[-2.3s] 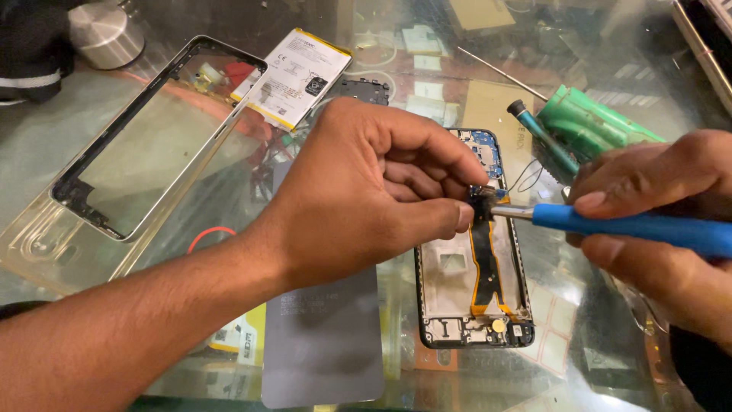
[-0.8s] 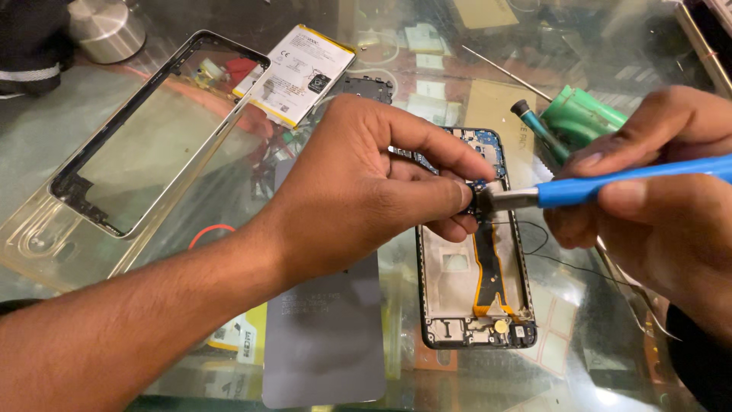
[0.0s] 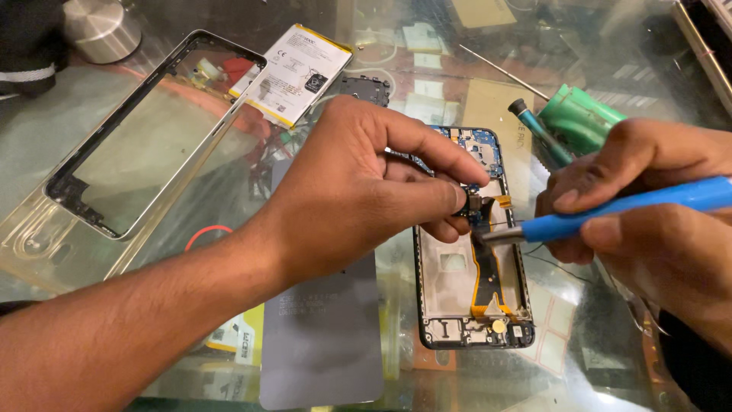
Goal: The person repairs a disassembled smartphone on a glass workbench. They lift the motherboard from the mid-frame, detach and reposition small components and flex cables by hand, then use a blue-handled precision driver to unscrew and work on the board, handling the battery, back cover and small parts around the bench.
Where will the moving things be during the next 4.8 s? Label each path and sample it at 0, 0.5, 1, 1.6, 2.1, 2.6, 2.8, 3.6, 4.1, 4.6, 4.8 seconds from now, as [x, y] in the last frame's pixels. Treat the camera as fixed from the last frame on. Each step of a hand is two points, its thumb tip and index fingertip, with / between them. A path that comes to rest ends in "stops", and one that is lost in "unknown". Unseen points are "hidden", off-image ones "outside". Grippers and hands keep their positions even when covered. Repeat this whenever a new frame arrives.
blue-handled cleaning brush: [618, 212] [623, 216] [621, 207] [614, 187] [614, 187] [619, 196] [619, 193] [631, 223] [631, 190] [616, 206] [611, 212]
left hand: [457, 193]/[481, 185] [457, 202]/[484, 194] [456, 206]/[484, 193] [453, 201]/[472, 188] [454, 205]/[475, 190] [461, 210]/[481, 195] [461, 209]/[480, 195] [456, 200]/[474, 188] [459, 202]/[476, 192] [456, 202]/[476, 190] [454, 197]/[474, 186]
right hand: [604, 221]/[603, 197] [618, 218]/[613, 197] [617, 220]/[615, 192] [622, 195]/[620, 187] [630, 185]/[621, 183] [632, 193]/[626, 190] [636, 202]/[624, 194] [647, 213]/[633, 192] [656, 200]/[644, 166] [615, 211]/[605, 177] [614, 224]/[607, 192]

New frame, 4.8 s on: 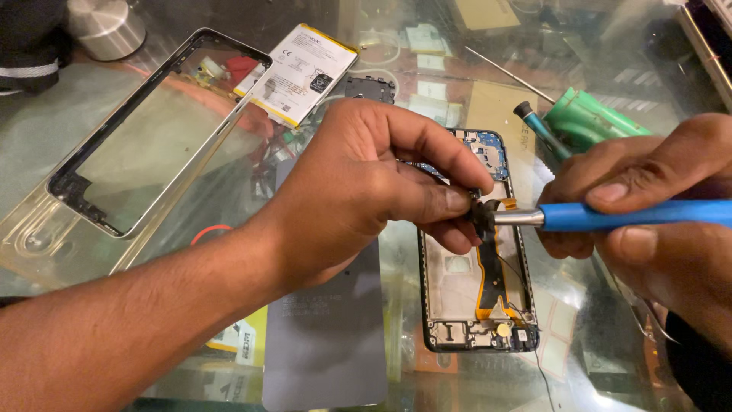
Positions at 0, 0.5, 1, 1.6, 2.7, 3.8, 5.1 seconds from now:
blue-handled cleaning brush: [618, 215] [623, 201] [617, 200] [620, 195] [630, 196] [634, 215] [647, 134]
small blue circuit board with thin black wire: [476, 208] [479, 209] [482, 213] [482, 213] [504, 233] [494, 231] [491, 217]
left hand: [462, 198]/[482, 187] [463, 204]/[485, 195] [467, 205]/[491, 198] [467, 202]/[484, 192] [485, 231]/[500, 223] [481, 233]/[498, 223] [473, 220]/[499, 198]
right hand: [621, 227]/[614, 196] [632, 220]/[626, 190] [642, 219]/[630, 196] [642, 211]/[622, 186] [659, 212]/[640, 193] [682, 209]/[648, 189] [697, 140]/[646, 140]

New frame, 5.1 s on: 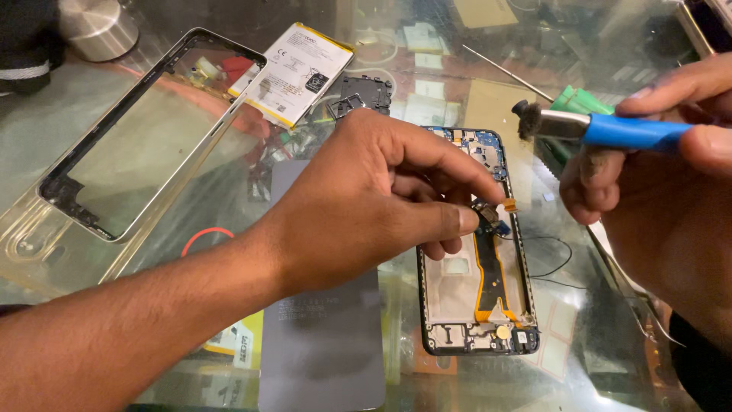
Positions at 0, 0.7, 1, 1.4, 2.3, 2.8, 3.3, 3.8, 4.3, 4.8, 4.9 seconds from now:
blue-handled cleaning brush: [646, 134] [622, 208] [630, 200] [629, 157] [617, 220] [617, 212] [599, 240] [607, 236] [621, 197] [632, 185] [637, 180]
small blue circuit board with thin black wire: [489, 219] [481, 194] [480, 189] [477, 183] [473, 186] [469, 185] [465, 191] [466, 188] [457, 183] stops
left hand: [471, 222]/[497, 199] [466, 211]/[475, 184] [463, 204]/[469, 181] [462, 202]/[472, 171] [458, 208]/[475, 174] [454, 206]/[469, 178] [452, 207]/[468, 182] [451, 200]/[468, 178] [444, 175]/[479, 163] [452, 185]/[464, 170] [446, 184]/[465, 174]
right hand: [697, 139]/[645, 139] [605, 208]/[615, 190] [610, 209]/[619, 186] [668, 156]/[640, 143] [566, 219]/[574, 165] [579, 226]/[596, 184] [577, 247]/[586, 206] [569, 247]/[571, 203] [623, 205]/[624, 173] [640, 195]/[642, 179] [653, 192]/[653, 175]

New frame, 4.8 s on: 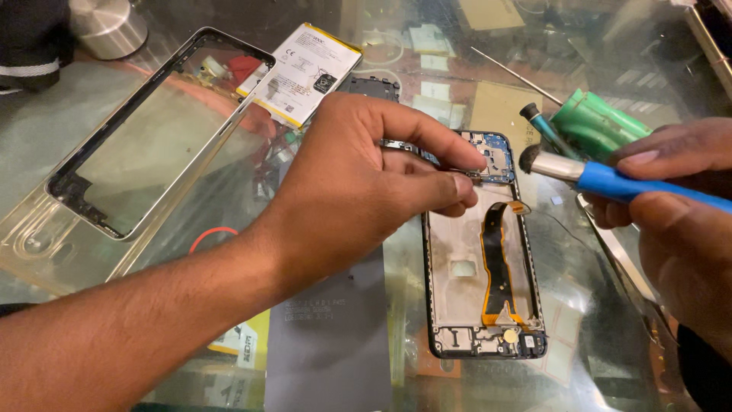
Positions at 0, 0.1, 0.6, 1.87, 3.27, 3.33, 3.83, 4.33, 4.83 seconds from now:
blue-handled cleaning brush: [640, 190] [646, 185] [644, 197] hidden [527, 155] stops
small blue circuit board with thin black wire: [467, 176] [468, 182] [469, 176] [461, 165] [501, 246] [501, 248] [496, 258] [477, 299] [488, 296]
left hand: [460, 187]/[472, 172] [455, 187]/[473, 177] [461, 191]/[460, 167] [445, 174]/[473, 137] [493, 267]/[486, 252] [492, 269]/[489, 253] [481, 269]/[495, 234] [282, 84]/[281, 61] [453, 327]/[474, 285]

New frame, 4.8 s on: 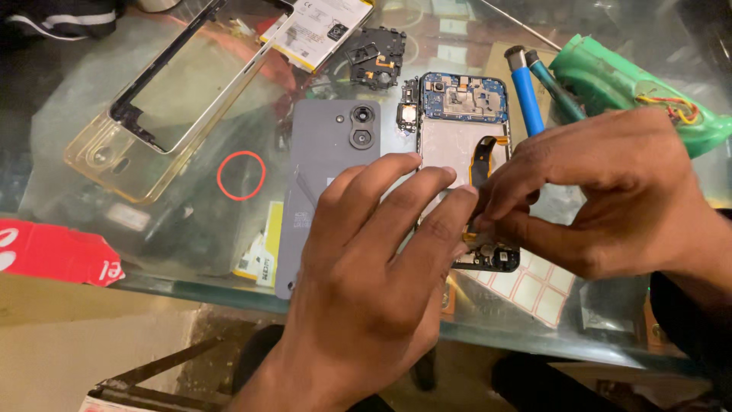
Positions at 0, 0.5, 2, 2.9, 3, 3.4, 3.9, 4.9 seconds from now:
small blue circuit board with thin black wire: [478, 227] [471, 246] [480, 264] stops
left hand: [439, 243]/[456, 198] [456, 256]/[456, 234] [450, 276]/[455, 267] [448, 280]/[467, 268] [448, 279]/[470, 268] [448, 276]/[473, 263] [450, 276]/[478, 267] [453, 263]/[468, 267]
right hand: [495, 214]/[501, 204] [482, 238]/[503, 234] [501, 280]/[507, 255] stops

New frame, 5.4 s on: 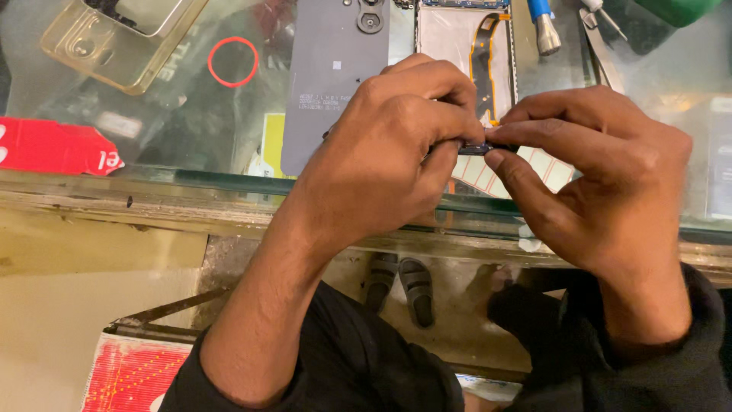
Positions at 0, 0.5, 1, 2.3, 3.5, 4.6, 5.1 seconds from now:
left hand: [452, 144]/[474, 134] [444, 142]/[478, 140] [443, 135]/[475, 132] [450, 137]/[480, 123] [461, 125]/[481, 105] [442, 132]/[463, 120] [447, 135]/[484, 99]

